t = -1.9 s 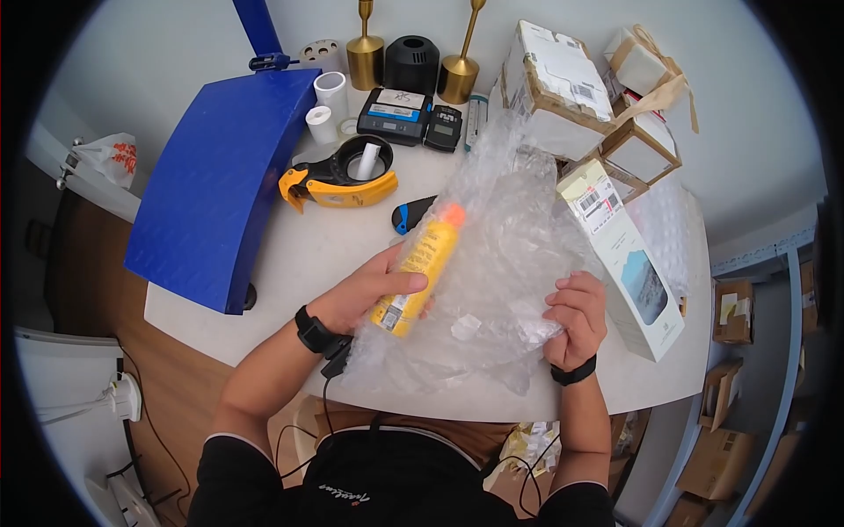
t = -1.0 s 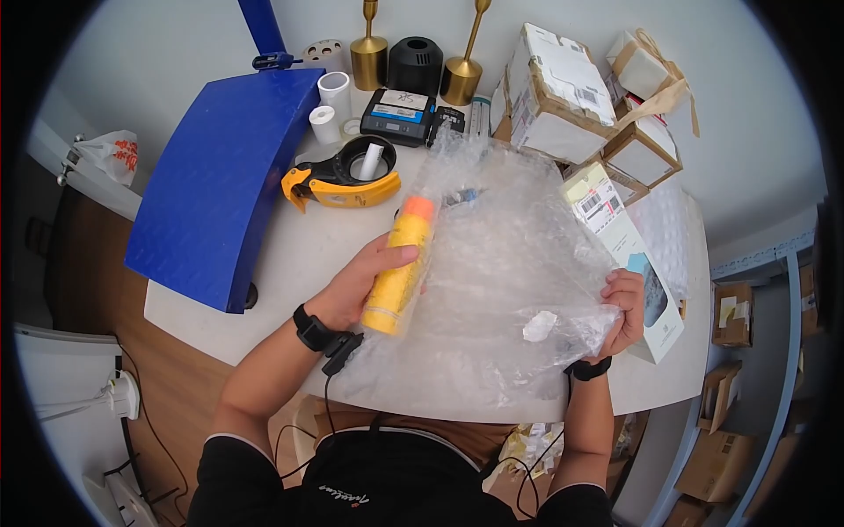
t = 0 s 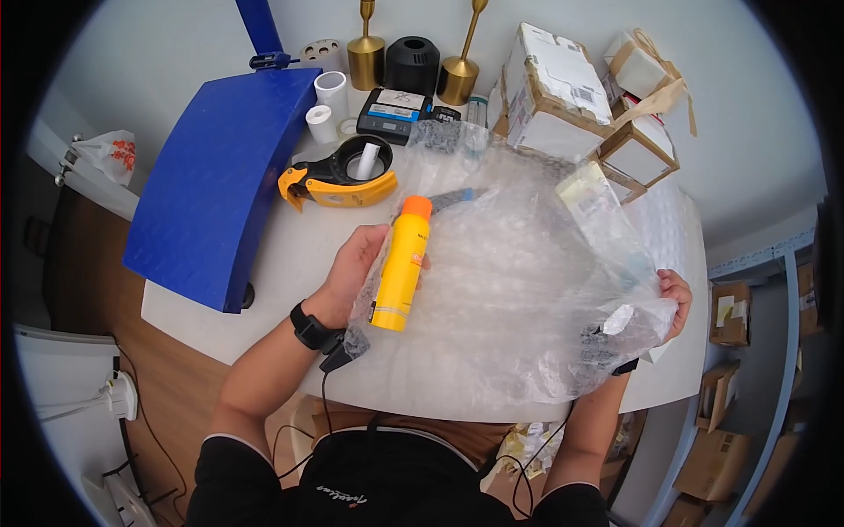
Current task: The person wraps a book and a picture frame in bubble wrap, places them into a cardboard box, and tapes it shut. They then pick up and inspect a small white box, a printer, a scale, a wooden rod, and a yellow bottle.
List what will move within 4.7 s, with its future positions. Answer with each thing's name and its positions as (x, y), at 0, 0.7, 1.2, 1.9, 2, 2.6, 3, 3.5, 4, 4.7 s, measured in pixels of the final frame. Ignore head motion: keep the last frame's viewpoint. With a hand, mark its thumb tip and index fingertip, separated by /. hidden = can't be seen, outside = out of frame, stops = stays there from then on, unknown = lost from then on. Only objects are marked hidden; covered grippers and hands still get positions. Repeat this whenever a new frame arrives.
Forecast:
yellow spray bottle with orange cap: (401, 263) (387, 261) (382, 261) (422, 273) (426, 278) (453, 285) (452, 286) (451, 283) (451, 282) (499, 279)
clear bubble wrap sheet with white label scraps: (512, 270) (507, 271) (504, 271) (480, 267) (473, 258) (459, 266) (458, 269) (455, 266) stops
left hand: (386, 226)/(425, 234) (377, 239)/(427, 233) (369, 232)/(421, 230) (433, 276)/(431, 233) (436, 284)/(435, 240) (425, 270)/(444, 257) (421, 271)/(437, 260) (421, 274)/(438, 257) (419, 277)/(437, 257) (407, 259)/(410, 258)
right hand: (669, 294)/(664, 300) (667, 288)/(662, 290) (660, 285)/(659, 285) (478, 345)/(480, 284) (429, 333)/(444, 278) (459, 288)/(466, 236) (462, 288)/(464, 236) (463, 286)/(463, 237) (465, 285)/(462, 238) (520, 270)/(507, 230)

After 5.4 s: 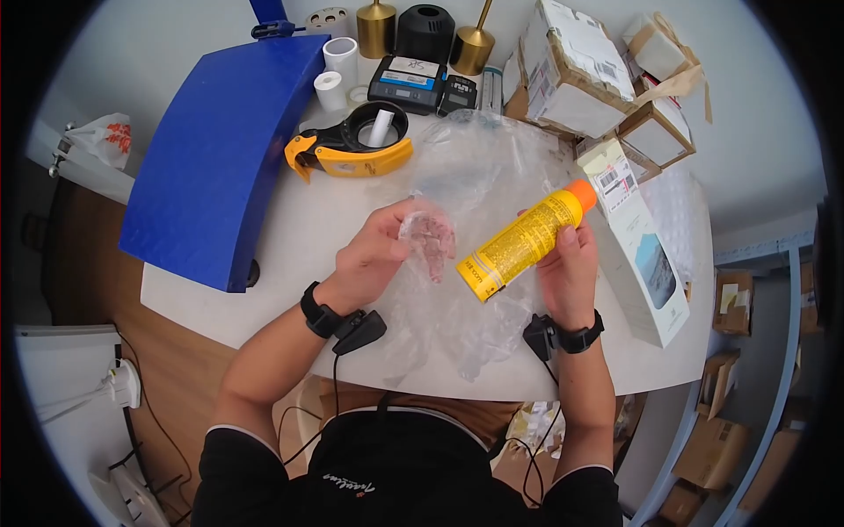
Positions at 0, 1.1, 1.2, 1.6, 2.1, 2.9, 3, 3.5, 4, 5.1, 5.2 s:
yellow spray bottle with orange cap: (527, 241) (481, 256) (480, 257) (474, 268) (469, 271) (455, 274) (454, 274) (456, 275) (462, 276) (397, 216) (398, 221)
clear bubble wrap sheet with white label scraps: (468, 240) (474, 220) (476, 218) (477, 231) (478, 235) (472, 250) (472, 251) (470, 252) (469, 251) (453, 243) (450, 247)
left hand: (416, 244)/(444, 232) (456, 282)/(470, 239) (457, 291)/(474, 237) (460, 301)/(466, 255) (456, 301)/(467, 262) (450, 264)/(468, 261) (449, 262)/(469, 261) (455, 264)/(474, 266) (456, 276)/(471, 262) (366, 196)/(432, 193) (369, 198)/(434, 195)
right hand: (569, 228)/(546, 202) (489, 290)/(495, 218) (488, 292)/(493, 223) (513, 265)/(517, 220) (516, 257)/(512, 224) (518, 245)/(510, 221) (518, 245)/(509, 221) (519, 242)/(509, 216) (521, 240)/(512, 209) (498, 286)/(497, 259) (496, 284)/(497, 260)

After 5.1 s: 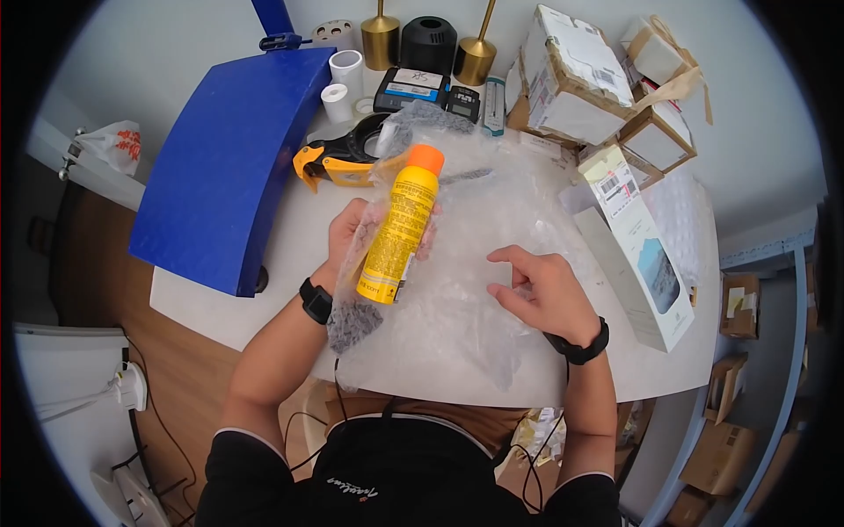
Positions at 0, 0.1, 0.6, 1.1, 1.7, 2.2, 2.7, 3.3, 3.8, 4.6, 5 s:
yellow spray bottle with orange cap: (401, 224) (402, 229) (423, 242) (439, 255) (444, 260) (446, 259) (442, 260) hidden hidden (440, 260) (429, 242)
left hand: (371, 205)/(435, 201) (374, 207)/(437, 204) (393, 225)/(452, 216) (411, 247)/(461, 224) (423, 266)/(467, 233) (423, 267)/(464, 236) (414, 267)/(464, 233) unknown
right hand: (500, 292)/(499, 266) (498, 290)/(499, 267) (495, 276)/(498, 254) (470, 311)/(473, 299) (480, 321)/(489, 313) (468, 319)/(468, 297) (468, 322)/(468, 296) (468, 324)/(467, 296) (466, 322)/(467, 295) (467, 322)/(465, 293) (469, 329)/(459, 288)

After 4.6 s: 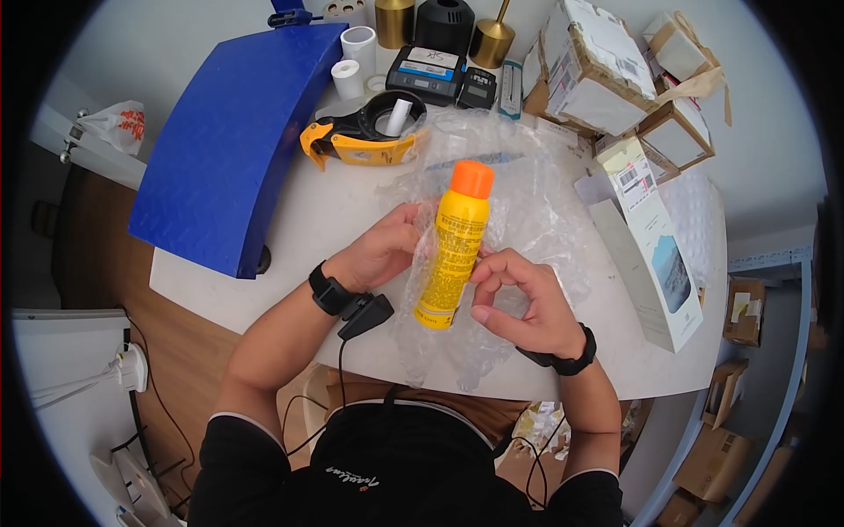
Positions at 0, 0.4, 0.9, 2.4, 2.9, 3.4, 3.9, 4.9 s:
yellow spray bottle with orange cap: (454, 245) (442, 225) (424, 209) (452, 218) (454, 220) (444, 210) (456, 196) (481, 215)
clear bubble wrap sheet with white label scraps: (483, 245) (478, 250) (477, 251) (496, 256) (497, 260) (486, 254) (496, 228) (501, 238)
left hand: (430, 244)/(478, 218) (426, 216)/(467, 207) (432, 199)/(455, 189) (461, 236)/(456, 174) (473, 245)/(472, 188) (459, 238)/(448, 168) (445, 226)/(450, 151) (470, 238)/(477, 200)
right hand: (478, 312)/(478, 281) (481, 319)/(472, 276) (577, 353)/(580, 281) (473, 220)/(471, 209) (481, 222)/(471, 222) (511, 220)/(541, 168) (470, 231)/(482, 198) (493, 216)/(486, 198)

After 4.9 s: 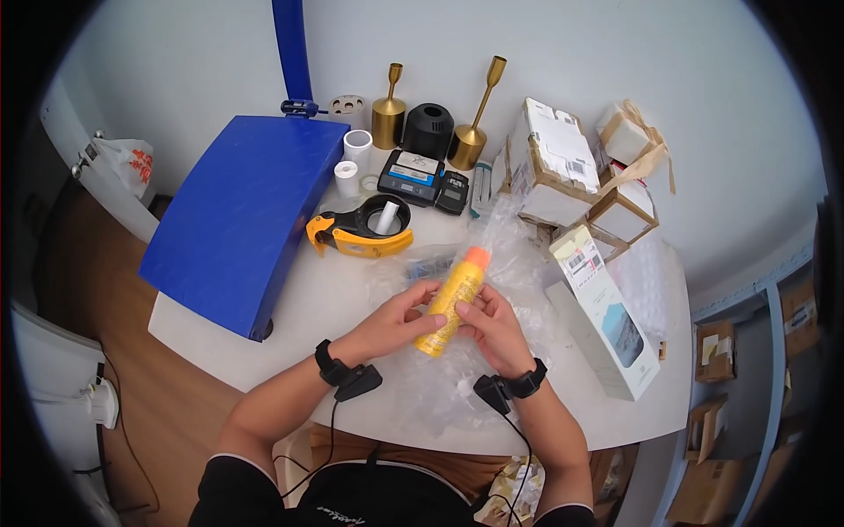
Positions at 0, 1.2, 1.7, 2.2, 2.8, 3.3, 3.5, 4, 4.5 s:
yellow spray bottle with orange cap: (452, 302) (422, 290) (407, 273) (408, 278) (422, 290) (477, 366) (487, 340) (539, 313) (487, 322)
clear bubble wrap sheet with white label scraps: (468, 319) (454, 317) (445, 307) (445, 312) (455, 329) (446, 415) (449, 397) (457, 363) (448, 384)
left hand: (443, 319)/(449, 290) (422, 311)/(434, 289) (402, 282)/(432, 269) (406, 284)/(430, 278) (426, 303)/(437, 284) (484, 401)/(492, 356) (444, 383)/(455, 326) (343, 327)/(361, 293) (452, 347)/(463, 296)
right hand: (462, 302)/(456, 288) (470, 356)/(481, 338) (481, 350)/(495, 300) (479, 373)/(473, 327) (508, 355)/(517, 310) (494, 391)/(491, 331) (510, 379)/(509, 332) (549, 354)/(556, 312) (500, 355)/(509, 306)

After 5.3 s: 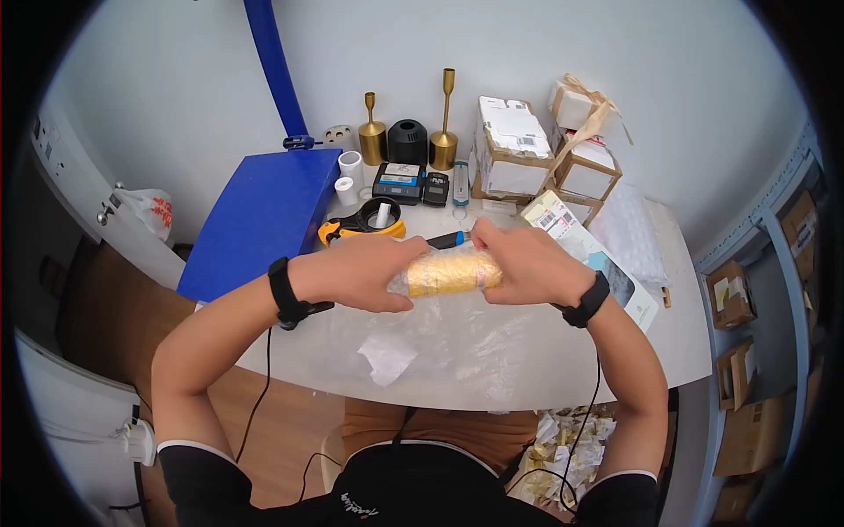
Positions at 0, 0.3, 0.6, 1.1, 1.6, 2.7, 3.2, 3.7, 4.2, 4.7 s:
yellow spray bottle with orange cap: (459, 273) (474, 269) (466, 274) (464, 276) (449, 255) (442, 247) (495, 213) (502, 210) (468, 205) (448, 225)
clear bubble wrap sheet with white label scraps: (435, 314) (435, 305) (434, 304) (431, 292) (426, 272) (427, 259) (426, 221) (442, 173) (417, 186) (398, 200)
left hand: (403, 296)/(418, 261) (372, 293)/(382, 279) (398, 269)/(402, 240) (438, 296)/(455, 258) (402, 285)/(405, 247) (416, 288)/(410, 256) (366, 224)/(386, 208) (392, 188)/(399, 176) (434, 217)/(454, 205) (450, 227)/(448, 219)
right hand: (493, 288)/(484, 249) (502, 282)/(495, 245) (501, 287)/(494, 253) (484, 306)/(484, 261) (489, 281)/(479, 243) (477, 254)/(458, 229) (512, 240)/(511, 205) (499, 241)/(489, 211) (473, 234)/(488, 187) (459, 272)/(471, 200)

